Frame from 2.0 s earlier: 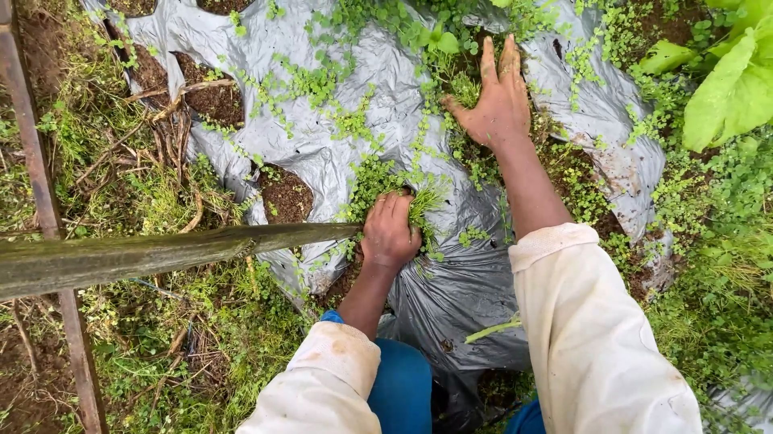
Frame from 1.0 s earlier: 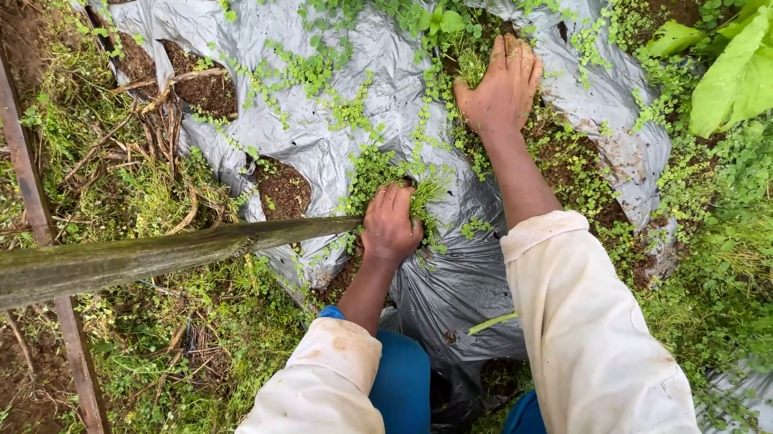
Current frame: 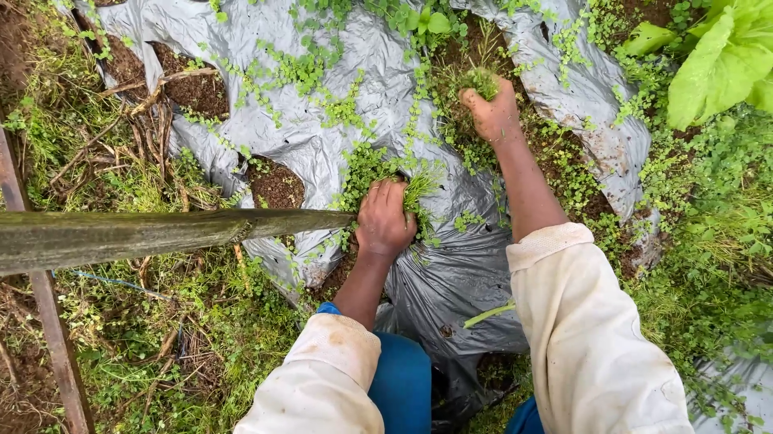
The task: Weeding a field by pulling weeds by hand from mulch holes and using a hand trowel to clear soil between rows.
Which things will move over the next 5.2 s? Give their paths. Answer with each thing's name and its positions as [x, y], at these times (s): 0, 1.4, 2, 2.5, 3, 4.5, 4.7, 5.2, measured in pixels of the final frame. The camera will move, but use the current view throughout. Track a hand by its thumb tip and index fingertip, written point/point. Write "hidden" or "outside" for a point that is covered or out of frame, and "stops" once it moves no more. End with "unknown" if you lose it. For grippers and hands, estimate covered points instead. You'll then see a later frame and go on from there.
bunch of green weeds: [478, 83] [493, 105] [499, 168] [514, 179] [487, 154] [520, 148] [521, 150] [547, 194]
left hand: [409, 213]/[404, 185] [406, 209]/[401, 183] [400, 211]/[401, 185] [399, 208]/[400, 185] stops
right hand: [461, 89]/[466, 95] [479, 116]/[488, 123] [493, 184]/[511, 161] [500, 190]/[511, 157] [469, 163]/[494, 142] [522, 168]/[535, 135] [514, 164]/[533, 143] [545, 213]/[563, 189]

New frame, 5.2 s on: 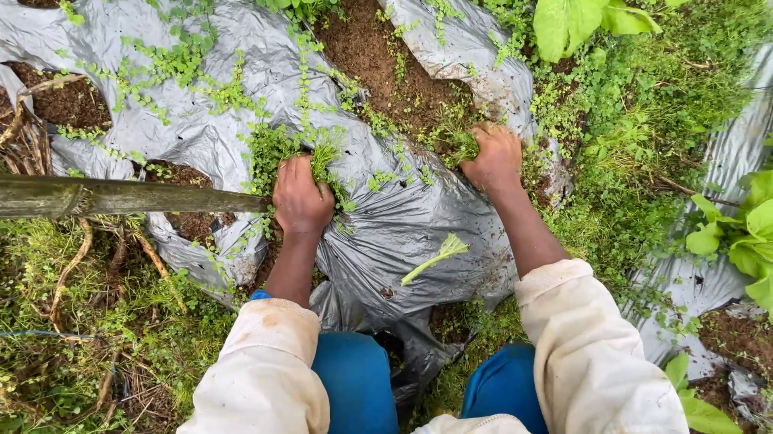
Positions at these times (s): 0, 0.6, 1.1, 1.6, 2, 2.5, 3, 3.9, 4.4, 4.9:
bunch of green weeds: [460, 143] [546, 233] [549, 216] [551, 195] [498, 194] stops
bunch of green weeds: [324, 158] [321, 156] [293, 168] [261, 247] [218, 153] [297, 151] [194, 142] [275, 250] [332, 209] [334, 195]
left hand: [318, 186]/[312, 162] [315, 180]/[310, 166] [297, 205]/[278, 179] [278, 268]/[246, 237] [224, 183]/[208, 189] [289, 166]/[281, 141] [160, 172]/[179, 153] [277, 268]/[267, 252] [320, 223]/[314, 200] [328, 216]/[317, 193]
right hand: [462, 162]/[473, 135] [528, 244]/[543, 246] [538, 217]/[546, 209] [540, 208]/[570, 193] [482, 212]/[507, 197] [486, 205]/[509, 188] stops

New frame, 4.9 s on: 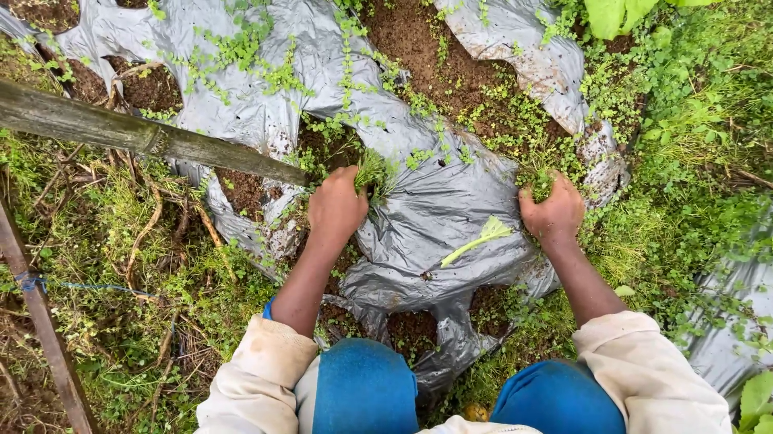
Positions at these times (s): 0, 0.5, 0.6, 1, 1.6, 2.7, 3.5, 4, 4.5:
bunch of green weeds: [372, 172] [256, 192] [289, 167] [314, 167] [271, 226] [344, 121] [343, 122] [398, 161] [414, 133]
left hand: [366, 192]/[356, 170] [270, 197]/[261, 219] [281, 186]/[269, 190] [288, 181]/[290, 170] [277, 226]/[271, 209] [342, 148]/[305, 117] [345, 149]/[310, 125] [394, 177]/[381, 138] [396, 155]/[398, 120]

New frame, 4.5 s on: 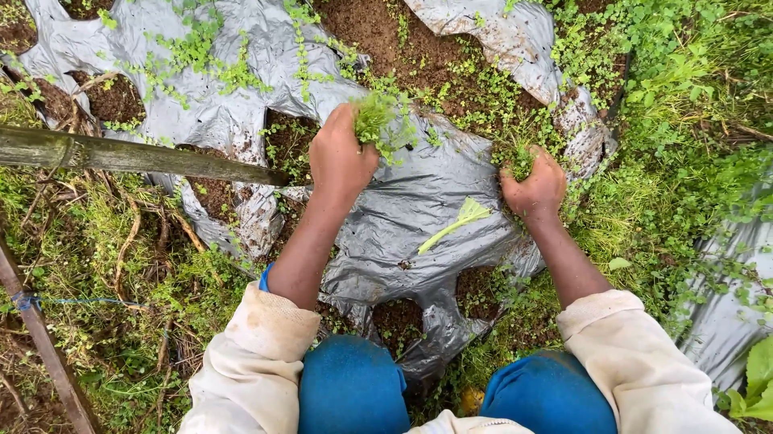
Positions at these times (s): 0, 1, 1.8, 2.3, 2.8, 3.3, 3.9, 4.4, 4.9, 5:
bunch of green weeds: [379, 121] [379, 138] hidden hidden hidden hidden hidden hidden hidden hidden
muddy metal hand trowel: hidden hidden [582, 385] [576, 406] [565, 418] [558, 408] [551, 405] [589, 424] [582, 417] [579, 415]
left hand: [364, 146]/[361, 109] [362, 155]/[366, 126] [577, 337]/[597, 310] [501, 193]/[506, 166] [498, 190]/[497, 164] [501, 191]/[500, 166] [501, 192]/[500, 166] [496, 192]/[495, 165] stops
right hand: [507, 171]/[529, 150] [520, 376]/[524, 353] [543, 423]/[558, 418] outside outside outside outside outside outside outside

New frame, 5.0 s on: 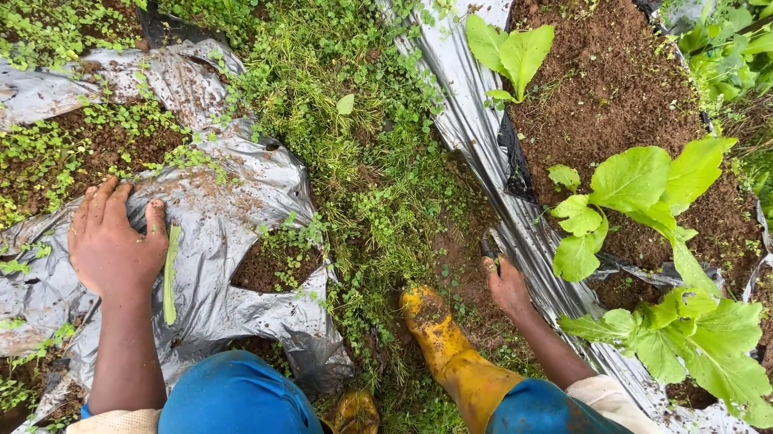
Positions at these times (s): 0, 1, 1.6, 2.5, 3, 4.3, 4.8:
muddy metal hand trowel: [479, 209] [441, 181] [431, 143] [406, 103] [396, 59] [383, 19] [376, 6]
right hand: [490, 270]/[498, 253] [459, 239]/[456, 239] [455, 198]/[460, 193] [425, 155]/[427, 172] [413, 120]/[419, 139] [404, 72]/[409, 86] [395, 57]/[396, 85]

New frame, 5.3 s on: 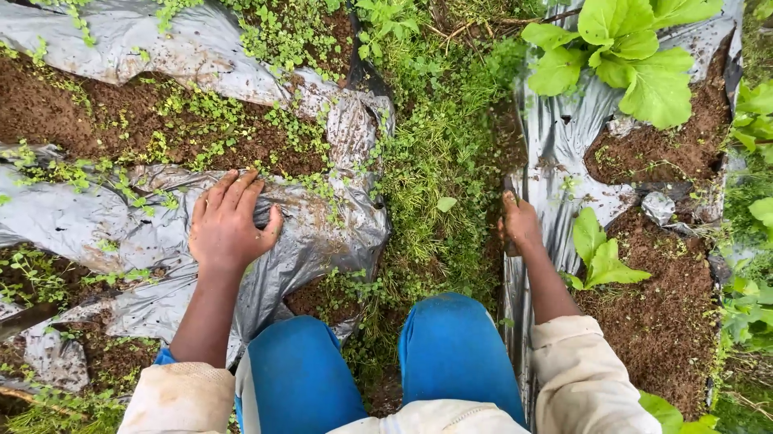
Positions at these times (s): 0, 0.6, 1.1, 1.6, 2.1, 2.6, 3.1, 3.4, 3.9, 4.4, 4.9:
muddy metal hand trowel: [510, 153] [508, 163] [502, 188] [485, 220] [486, 225] [537, 255] [415, 252] [404, 226] [408, 204] [407, 223] [411, 226]
right hand: [501, 196]/[506, 205] [503, 217]/[499, 230] [490, 235]/[483, 249] [471, 266]/[469, 292] [479, 292]/[484, 296] [484, 326]/[486, 328] [434, 313]/[430, 323] [415, 266]/[412, 285] [417, 249]/[406, 261] [414, 269]/[409, 285] [420, 272]/[414, 288]

